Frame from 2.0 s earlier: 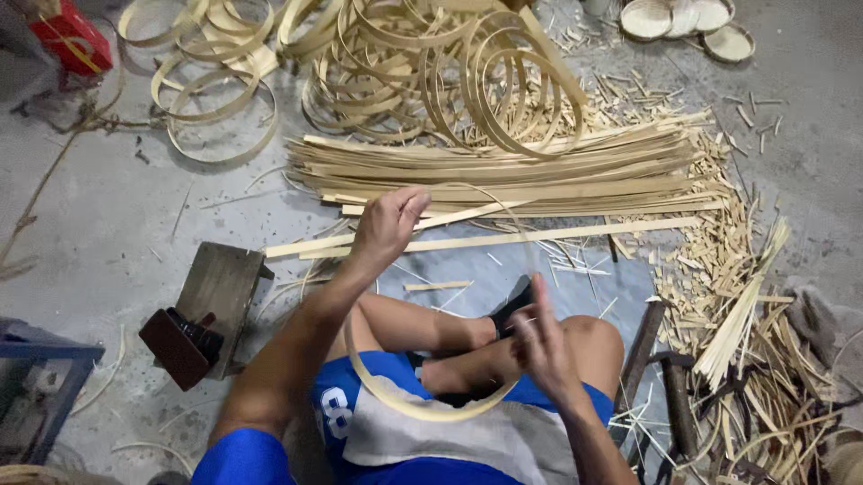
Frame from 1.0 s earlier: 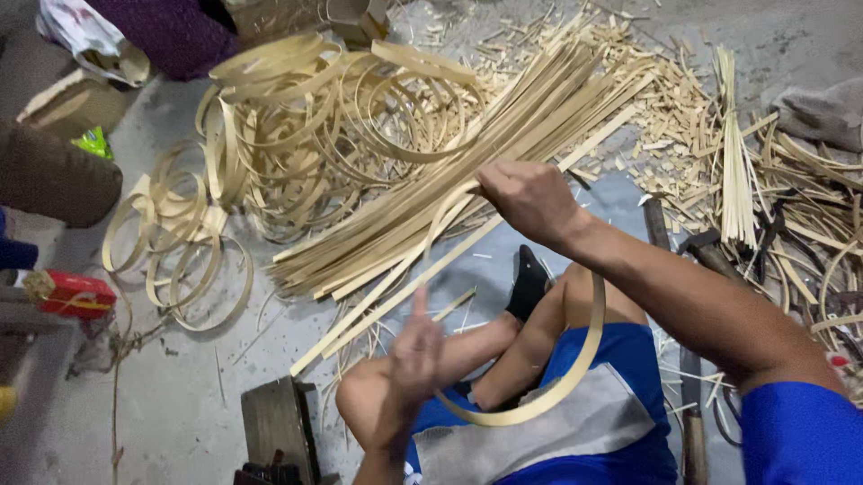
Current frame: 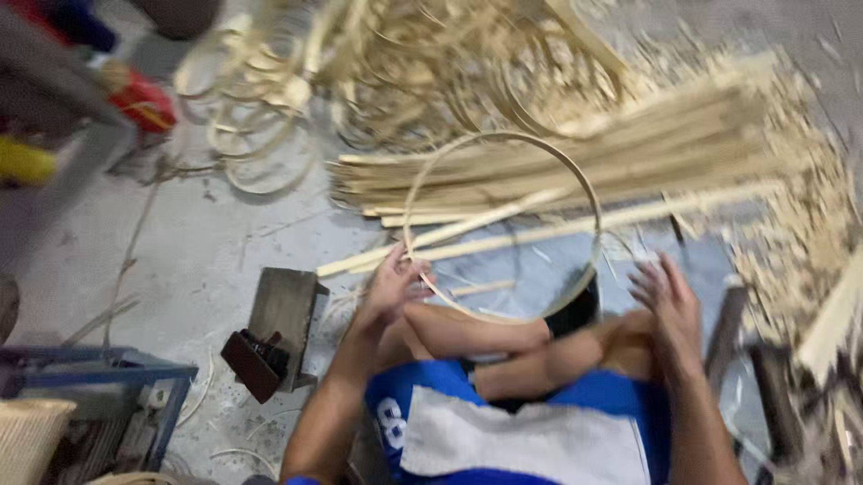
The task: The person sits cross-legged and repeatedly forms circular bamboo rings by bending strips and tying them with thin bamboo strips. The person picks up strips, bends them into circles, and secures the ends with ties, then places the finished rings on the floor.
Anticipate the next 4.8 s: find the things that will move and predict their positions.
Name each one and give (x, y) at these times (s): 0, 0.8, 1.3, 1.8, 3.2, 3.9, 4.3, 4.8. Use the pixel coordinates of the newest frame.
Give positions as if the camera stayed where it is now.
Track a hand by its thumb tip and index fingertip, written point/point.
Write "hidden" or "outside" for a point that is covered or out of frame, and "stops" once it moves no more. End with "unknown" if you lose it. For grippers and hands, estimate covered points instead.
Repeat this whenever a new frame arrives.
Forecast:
wide flat bamboo strip: (445, 232) (445, 232) (428, 221) (346, 272) (468, 313) (481, 351) (472, 345) (515, 354)
left hand: (419, 254)/(412, 236) (399, 232)/(402, 239) (334, 237)/(336, 233) (158, 325)/(161, 319) (299, 275)/(304, 265) (269, 293)/(279, 280) (405, 239)/(408, 240) (516, 331)/(525, 321)
right hand: (663, 275)/(659, 258) (673, 325)/(681, 315) (676, 324)/(686, 312) (656, 289)/(648, 282) (705, 313)/(698, 314) (574, 246)/(574, 233) (579, 249)/(562, 230) (551, 344)/(533, 312)

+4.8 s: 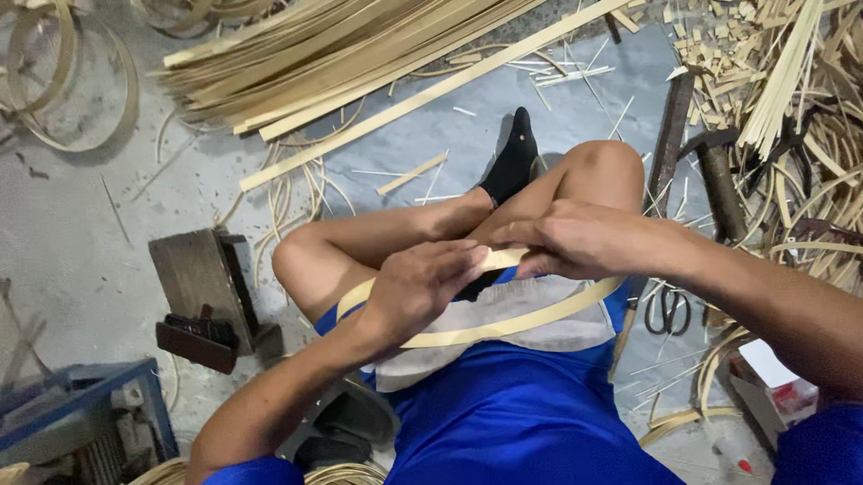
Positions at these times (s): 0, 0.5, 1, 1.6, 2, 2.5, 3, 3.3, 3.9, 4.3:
wide flat bamboo strip: (483, 299) (485, 299) (489, 293) (494, 286) (509, 292) (510, 290) (507, 290) (507, 284) (494, 293) (513, 295)
thin bamboo tie strip: hidden hidden hidden (750, 126) (541, 272) (521, 222) (528, 222) (536, 355) (490, 295) (483, 230)
left hand: (477, 271)/(484, 253) (477, 279)/(481, 257) (466, 279)/(475, 259) (471, 267)/(486, 252) (493, 294)/(510, 256) (501, 300)/(513, 267) (490, 285)/(512, 263) (485, 285)/(507, 252) (497, 270)/(499, 272) (505, 289)/(511, 257)
right hand: (521, 277)/(491, 234) (506, 276)/(481, 250) (770, 116)/(768, 119) (712, 183)/(710, 191) (562, 316)/(567, 308) (514, 227)/(527, 240) (551, 307)/(519, 286) (545, 347)/(524, 328) (539, 302)/(514, 290) (487, 229)/(489, 231)

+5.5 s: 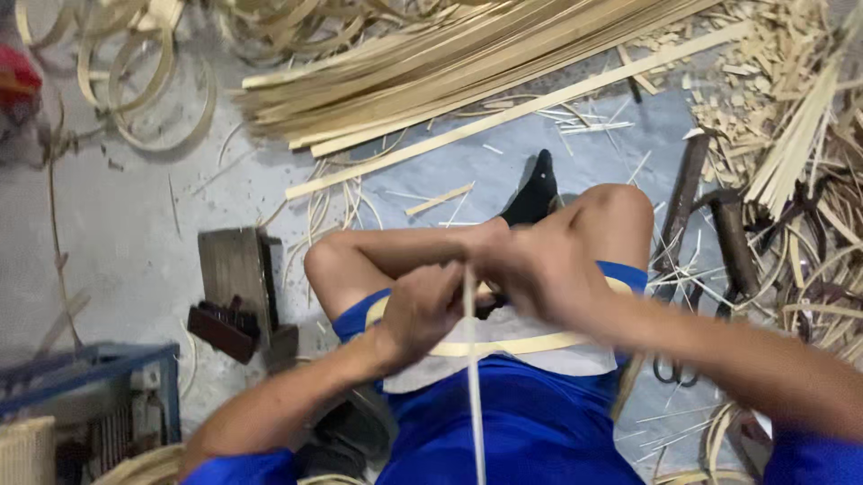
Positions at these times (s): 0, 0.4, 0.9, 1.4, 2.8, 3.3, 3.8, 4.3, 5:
wide flat bamboo strip: (492, 317) (492, 305) (499, 308) (481, 274) (432, 201) (420, 217) (441, 161) (466, 216) (480, 208)
thin bamboo tie strip: (471, 330) (487, 312) (463, 218) (455, 268) (442, 254) (436, 217) (474, 213) hidden hidden
left hand: (490, 302)/(479, 278) (480, 276)/(487, 280) (488, 296)/(485, 262) (423, 196)/(436, 200) (427, 246)/(440, 248) (441, 269)/(446, 267) (447, 210)/(459, 200) (404, 207)/(428, 195) (382, 150)/(360, 106)
right hand: (498, 276)/(477, 266) (521, 305)/(507, 290) (476, 245)/(487, 242) (476, 275)/(452, 260) (455, 254)/(451, 257) (443, 171)/(444, 160) (490, 228)/(484, 205) (541, 211)/(537, 199) (612, 188)/(616, 147)

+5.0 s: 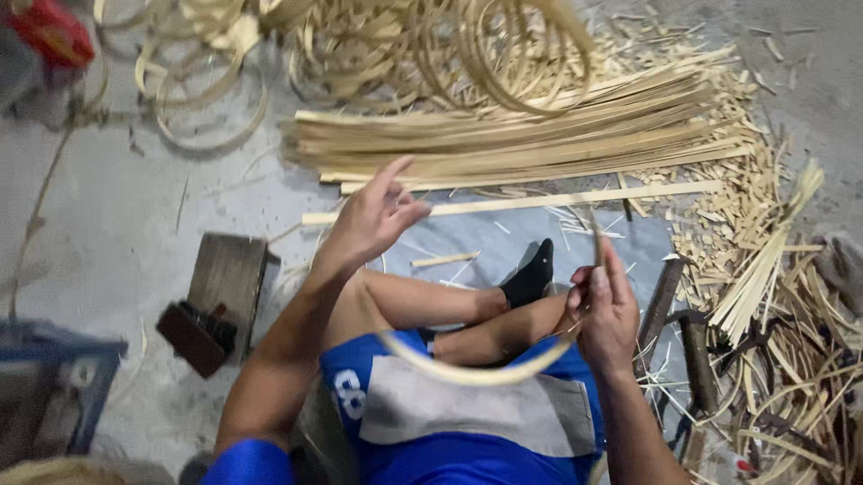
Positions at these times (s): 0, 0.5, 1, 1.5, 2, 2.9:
wide flat bamboo strip: (479, 276) (559, 297) (501, 222) (519, 172) (515, 199) (471, 280)
left hand: (416, 204)/(405, 167) (450, 270)/(453, 228) (407, 227)/(401, 194) (433, 245)/(426, 217) (414, 262)/(411, 238) (508, 199)/(490, 188)
right hand: (594, 278)/(597, 247) (558, 186)/(577, 174) (603, 214)/(612, 176) (628, 231)/(645, 209) (642, 237)/(633, 209) (565, 265)/(567, 235)

